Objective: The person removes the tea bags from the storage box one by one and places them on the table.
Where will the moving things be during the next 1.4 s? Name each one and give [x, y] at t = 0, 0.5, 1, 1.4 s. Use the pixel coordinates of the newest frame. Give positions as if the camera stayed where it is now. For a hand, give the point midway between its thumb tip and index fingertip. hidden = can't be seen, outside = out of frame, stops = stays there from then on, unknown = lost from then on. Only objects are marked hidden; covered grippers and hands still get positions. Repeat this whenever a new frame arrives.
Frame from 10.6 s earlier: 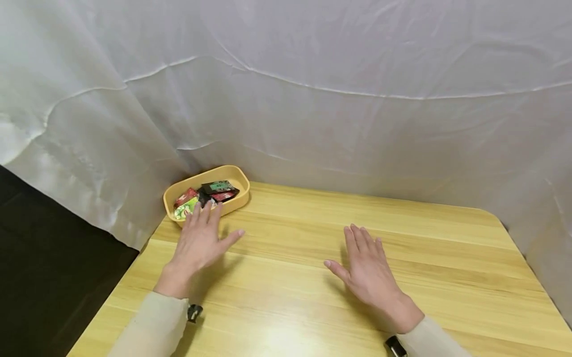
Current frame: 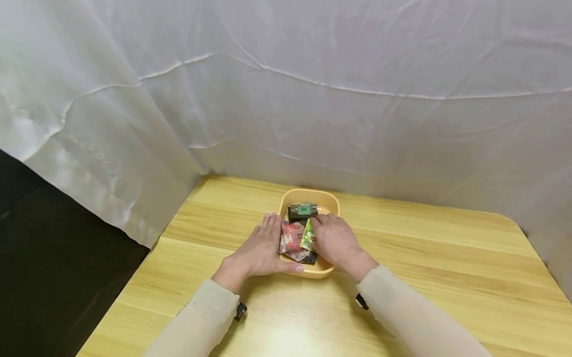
lime green tea bag: [309, 235] [311, 237] [310, 237] [322, 224]
right hand: [312, 233] [316, 239] [314, 241] [325, 227]

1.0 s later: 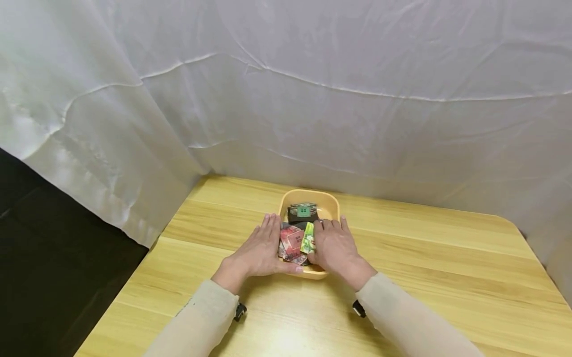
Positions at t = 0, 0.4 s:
lime green tea bag: [310, 238] [322, 225]
right hand: [314, 242] [325, 228]

